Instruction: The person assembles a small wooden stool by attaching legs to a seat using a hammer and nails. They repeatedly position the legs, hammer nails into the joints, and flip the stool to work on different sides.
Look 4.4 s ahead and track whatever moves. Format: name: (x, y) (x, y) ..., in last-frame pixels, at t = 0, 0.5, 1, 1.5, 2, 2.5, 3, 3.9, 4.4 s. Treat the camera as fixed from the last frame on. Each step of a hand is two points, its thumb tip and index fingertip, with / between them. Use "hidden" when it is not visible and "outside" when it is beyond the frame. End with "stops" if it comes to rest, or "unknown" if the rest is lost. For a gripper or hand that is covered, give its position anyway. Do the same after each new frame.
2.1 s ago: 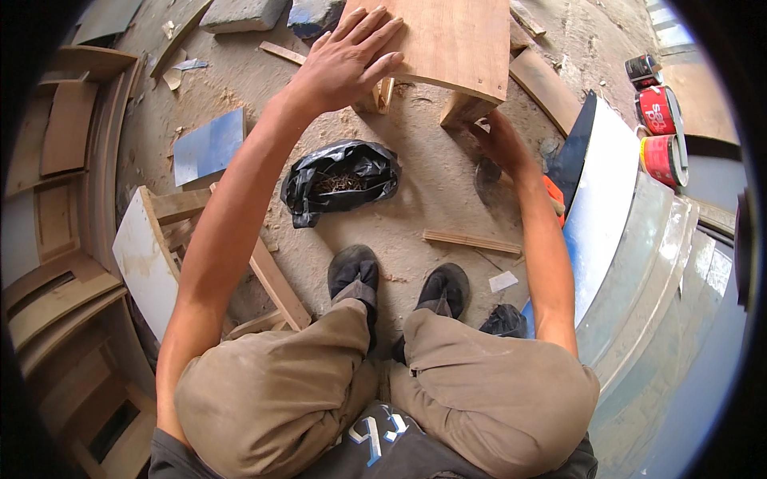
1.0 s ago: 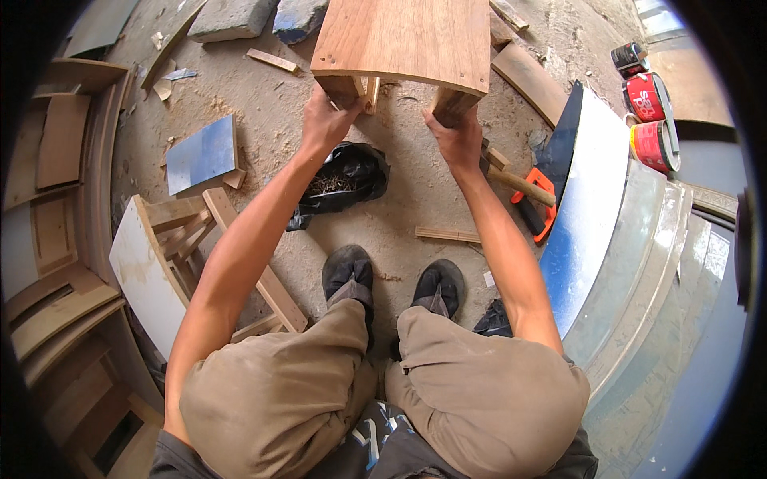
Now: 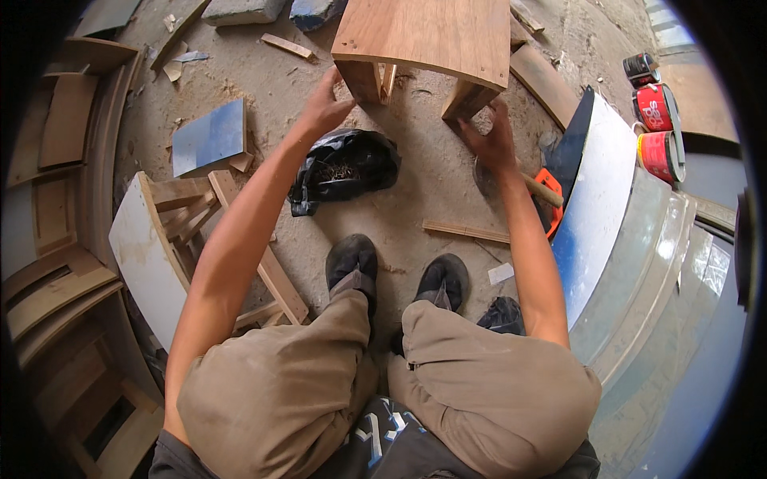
thin plywood strip: (471, 232) (471, 232) (471, 232) (425, 181) (402, 116) (406, 116) stops
left hand: (360, 98)/(351, 69) (357, 101)/(355, 76) (354, 119)/(352, 102) (368, 140)/(363, 139) (356, 117)/(361, 106) (358, 114)/(349, 104) (356, 113)/(354, 105) (358, 115)/(351, 103) (355, 114)/(354, 95)
right hand: (461, 120)/(486, 93) (468, 123)/(476, 103) (456, 184)/(467, 164) (427, 192)/(430, 174) (445, 148)/(453, 125) (453, 136)/(465, 130) (457, 137)/(469, 132) (459, 138)/(473, 122) (458, 138)/(471, 126)

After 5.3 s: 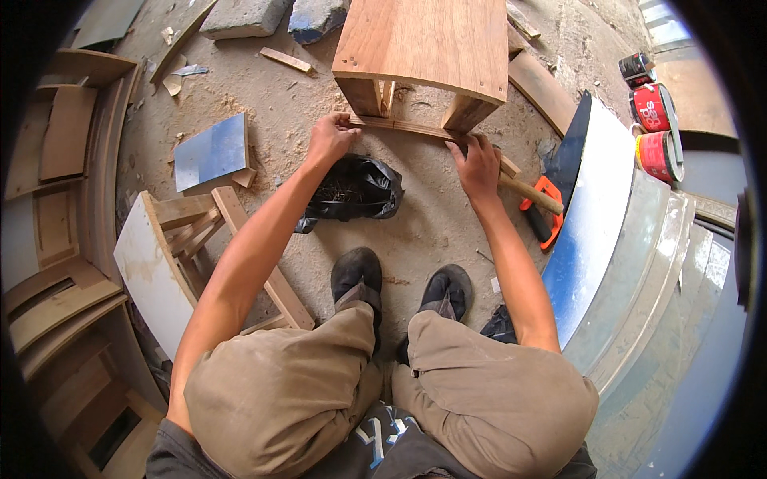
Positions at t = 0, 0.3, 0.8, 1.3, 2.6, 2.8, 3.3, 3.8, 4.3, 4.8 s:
thin plywood strip: (405, 127) (408, 125) (407, 124) (407, 124) (408, 124) (408, 125) (408, 125) (408, 127) (408, 126) (410, 162)
left hand: (358, 131)/(349, 119) (357, 123)/(348, 112) (356, 121)/(353, 98) (355, 124)/(348, 106) (351, 127)/(351, 94) (352, 124)/(350, 95) (356, 123)/(350, 103) (354, 123)/(350, 99) (355, 123)/(352, 101) (367, 146)/(366, 140)
right hand: (453, 144)/(463, 139) (458, 142)/(468, 140) (459, 139)/(476, 114) (457, 142)/(472, 118) (458, 141)/(469, 117) (457, 143)/(468, 119) (458, 141)/(469, 119) (459, 143)/(470, 119) (459, 142)/(472, 118) (450, 171)/(452, 165)

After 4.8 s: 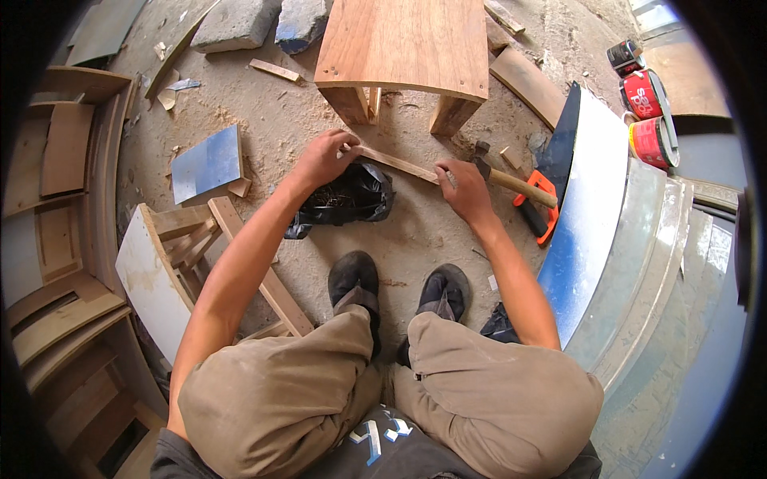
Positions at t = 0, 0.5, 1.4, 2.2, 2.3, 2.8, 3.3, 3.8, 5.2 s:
claw hammer with wooden handle: (511, 182) (510, 198) (501, 193) (501, 193) (501, 193) (501, 193) (501, 193) (501, 193) (549, 142)
small metal nail: hidden hidden hidden (422, 185) (424, 187) (475, 78) stops
left hand: (357, 151)/(356, 145) (374, 181)/(376, 169) (343, 198)/(342, 193) (415, 186)/(414, 187) (420, 192)/(419, 193) (464, 73)/(465, 66) (459, 78)/(460, 72) (471, 84)/(463, 76) (465, 80)/(468, 70)
right hand: (441, 171)/(443, 165) (476, 178)/(491, 172) (441, 191)/(446, 179) (433, 191)/(428, 184) (436, 191)/(431, 185) (488, 79)/(487, 75) (481, 81)/(486, 73) (482, 80)/(482, 71) (539, 152)/(534, 149)

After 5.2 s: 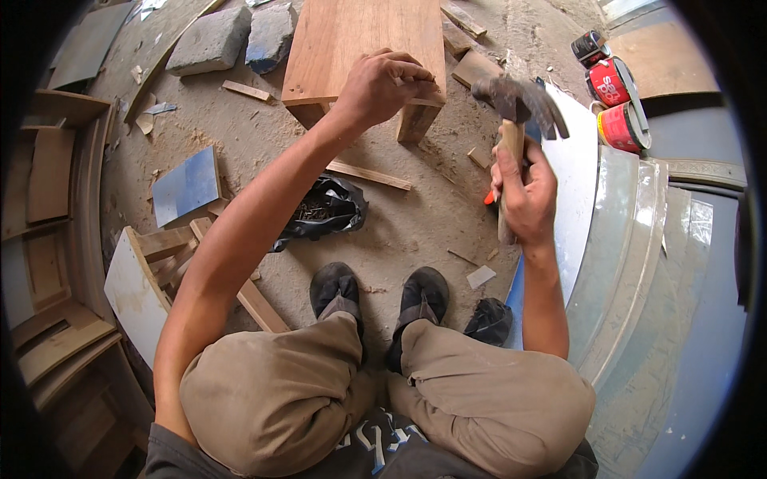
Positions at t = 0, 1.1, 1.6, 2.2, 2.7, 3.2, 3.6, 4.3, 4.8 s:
claw hammer with wooden handle: (512, 138) (500, 100) (489, 93) (504, 85) (485, 103) (492, 95) (494, 96) (484, 100) (476, 109)
left hand: (426, 86)/(430, 76) (426, 88)/(433, 81) (427, 88)/(432, 82) (428, 88)/(430, 83) (431, 90)/(431, 84) (418, 109)/(425, 62) (410, 107)/(428, 61) (415, 107)/(416, 43) unknown
right hand: (501, 148)/(497, 147) (490, 111)/(490, 104) (487, 108)/(489, 93) (493, 102)/(497, 86) (487, 107)/(489, 93) (486, 105)/(492, 89) (488, 109)/(493, 89) (476, 107)/(484, 87) (474, 113)/(481, 94)

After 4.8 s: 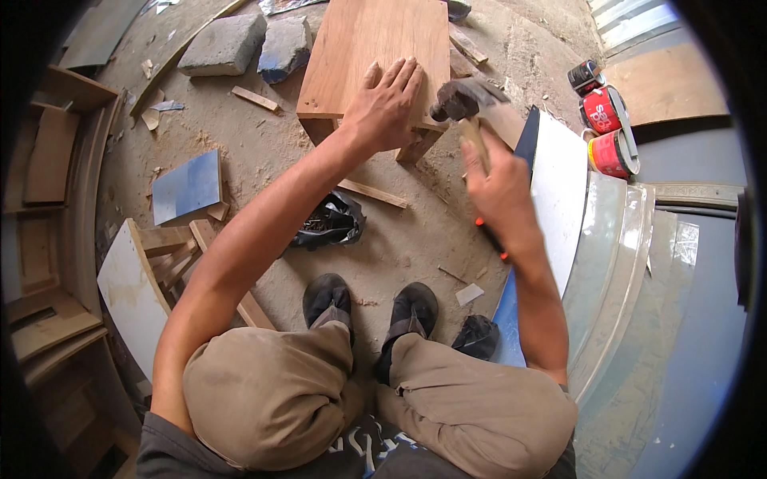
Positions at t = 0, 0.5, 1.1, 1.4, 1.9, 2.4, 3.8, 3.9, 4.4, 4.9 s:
small wooden stool: (378, 63) (378, 63) (378, 63) (378, 63) (378, 57) (386, 36) (390, 25) (389, 24) (383, 20) (385, 14)
claw hammer with wooden handle: (473, 134) (470, 130) (493, 106) (474, 108) (491, 173) (452, 206) stops
right hand: (471, 138)/(478, 120) (465, 137)/(474, 117) (480, 126)/(494, 105) (476, 124)/(480, 103) (479, 176)/(492, 162) (410, 107)/(463, 76) (391, 125)/(455, 71) (383, 119)/(446, 75) (406, 94)/(445, 78) (409, 90)/(443, 71)

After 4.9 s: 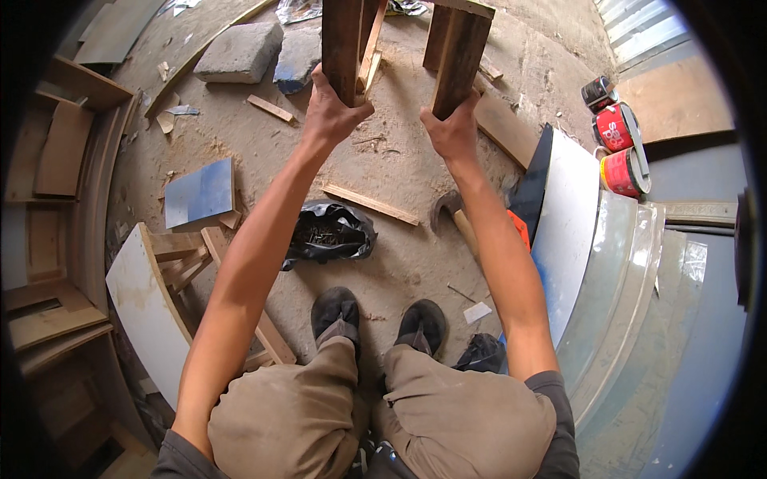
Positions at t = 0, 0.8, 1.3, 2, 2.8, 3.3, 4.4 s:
small wooden stool: (401, 30) (404, 31) (402, 30) (391, 63) (384, 83) (410, 81) (406, 105)
left hand: (370, 104)/(330, 68) (372, 104)/(333, 72) (367, 79)/(331, 58) (331, 132)/(328, 114) (307, 62)/(313, 59) (335, 93)/(340, 94) (302, 137)/(306, 147)
right hand: (425, 107)/(459, 88) (427, 107)/(460, 85) (497, 103)/(481, 99) (427, 160)/(433, 145) (444, 103)/(443, 93) (385, 126)/(403, 108) (414, 207)/(428, 190)

